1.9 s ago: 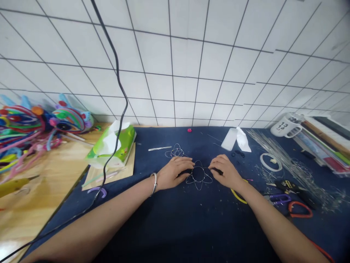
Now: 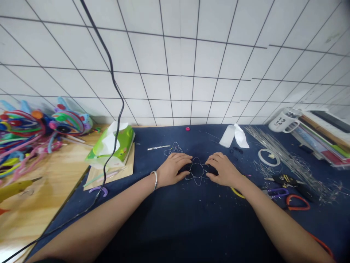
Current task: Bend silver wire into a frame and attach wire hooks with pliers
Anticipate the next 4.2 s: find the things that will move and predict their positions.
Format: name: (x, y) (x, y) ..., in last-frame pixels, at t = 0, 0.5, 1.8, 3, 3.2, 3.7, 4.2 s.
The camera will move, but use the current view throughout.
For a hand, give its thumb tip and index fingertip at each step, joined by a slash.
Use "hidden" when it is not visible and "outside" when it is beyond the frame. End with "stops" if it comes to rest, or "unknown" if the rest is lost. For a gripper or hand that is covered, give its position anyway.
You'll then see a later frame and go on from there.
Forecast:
left hand: (188, 172)/(193, 163) (185, 170)/(189, 166) (190, 180)/(196, 176) (190, 181)/(196, 177) (190, 181)/(196, 175) (186, 170)/(189, 170) (187, 169)/(190, 164)
right hand: (209, 174)/(206, 165) (210, 173)/(206, 165) (207, 177)/(202, 167) (208, 176)/(203, 167) (212, 169)/(207, 163) (215, 167)/(208, 167) (211, 166)/(206, 161)

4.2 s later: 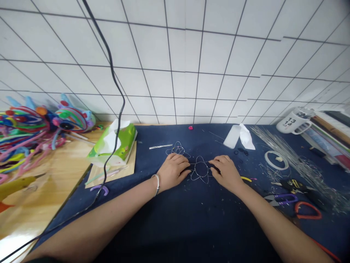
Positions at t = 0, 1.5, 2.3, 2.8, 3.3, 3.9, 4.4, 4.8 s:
silver wire flower frame: (201, 169) (201, 168) (202, 168) (199, 168) (199, 167) (198, 167) (201, 165) (204, 155)
left hand: (189, 171)/(192, 166) (190, 184)/(199, 182) (193, 188)/(201, 181) (177, 156)/(178, 152) (175, 158)/(176, 157) (161, 148)/(163, 148) (160, 146)/(160, 147) (160, 146)/(161, 147)
right hand: (214, 168)/(210, 162) (217, 167)/(212, 162) (211, 173)/(205, 165) (208, 179)/(202, 175) (206, 182)/(201, 177) (204, 184)/(201, 178) (209, 179)/(206, 178) (216, 168)/(210, 164)

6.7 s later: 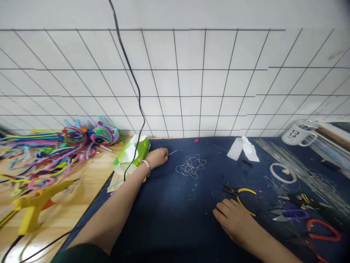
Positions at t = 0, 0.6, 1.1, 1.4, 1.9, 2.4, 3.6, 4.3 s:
bundle of short silver wires: (170, 153) (168, 145) (171, 148) (194, 168) (201, 187) (201, 183) (204, 186) (204, 186)
left hand: (167, 156)/(166, 156) (168, 149)/(169, 148) (172, 151)/(173, 151) (195, 176)/(197, 177) (204, 197)/(205, 201) (203, 195)/(202, 199) stops
right hand: (223, 218)/(213, 212) (223, 215)/(215, 213) (223, 215)/(215, 213) (220, 208)/(214, 207) (206, 190)/(206, 194) (204, 189)/(206, 195) (207, 191)/(208, 194) (208, 190)/(208, 194)

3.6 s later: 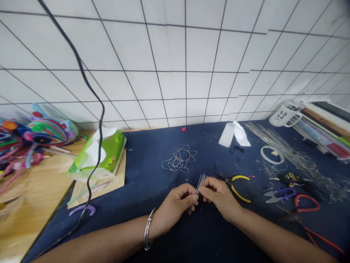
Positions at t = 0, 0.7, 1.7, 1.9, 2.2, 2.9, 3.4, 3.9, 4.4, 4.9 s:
bundle of short silver wires: (199, 188) (198, 187) (193, 183) (194, 182) (194, 183) (204, 206) (203, 220) (204, 216) (199, 210) (199, 210)
short silver wire piece: hidden hidden (199, 195) (200, 193) (200, 202) (208, 181) (202, 194) (214, 176) (202, 181) (204, 170)
left hand: (197, 195)/(197, 200) (197, 195)/(196, 199) (194, 189)/(193, 194) (194, 189)/(193, 193) (194, 189)/(193, 194) (197, 209)/(199, 212) (201, 203)/(201, 205) (197, 214)/(194, 218) (194, 184)/(186, 186) (190, 175)/(194, 173)
right hand: (202, 190)/(203, 192) (203, 189)/(203, 192) (206, 186)/(205, 191) (206, 185)/(206, 191) (205, 189)/(206, 195) (220, 173)/(217, 178) (208, 192)/(204, 197) (228, 168)/(221, 171) (214, 177)/(207, 177) (216, 171)/(212, 165)

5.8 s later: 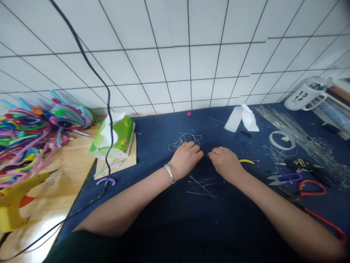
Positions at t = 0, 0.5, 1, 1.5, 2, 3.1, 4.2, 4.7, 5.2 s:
left hand: (200, 156)/(199, 158) (199, 154)/(200, 156) (199, 149)/(203, 149) (201, 151)/(205, 149) (200, 157)/(203, 155) (205, 155)/(204, 153) (206, 155)/(204, 154) (205, 156)/(206, 154) (198, 184)/(196, 184)
right hand: (213, 157)/(210, 159) (212, 154)/(209, 155) (210, 151)/(207, 151) (209, 151)/(208, 151) (209, 156)/(207, 155) (209, 153)/(207, 153) (209, 152)/(207, 153) (210, 152)/(208, 152) (210, 151)/(208, 148)

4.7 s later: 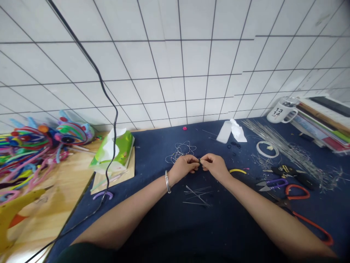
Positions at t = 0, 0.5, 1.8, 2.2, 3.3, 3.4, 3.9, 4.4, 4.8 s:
short silver wire piece: hidden hidden (196, 187) (196, 188) (197, 184) (198, 180) (199, 169) (197, 164) (198, 159)
left hand: (199, 165)/(200, 163) (193, 192)/(191, 192) (191, 185)/(188, 185) (191, 188)/(189, 188) (191, 184)/(193, 186) (190, 179)/(190, 183) (189, 170)/(191, 174) (193, 163)/(195, 164) (196, 163)/(196, 163)
right hand: (202, 161)/(201, 162) (204, 161)/(202, 157) (204, 192)/(203, 189) (204, 193)/(207, 191) (207, 183)/(203, 185) (206, 181)/(202, 182) (205, 172)/(205, 173) (204, 168)/(202, 168) (202, 165)/(202, 164)

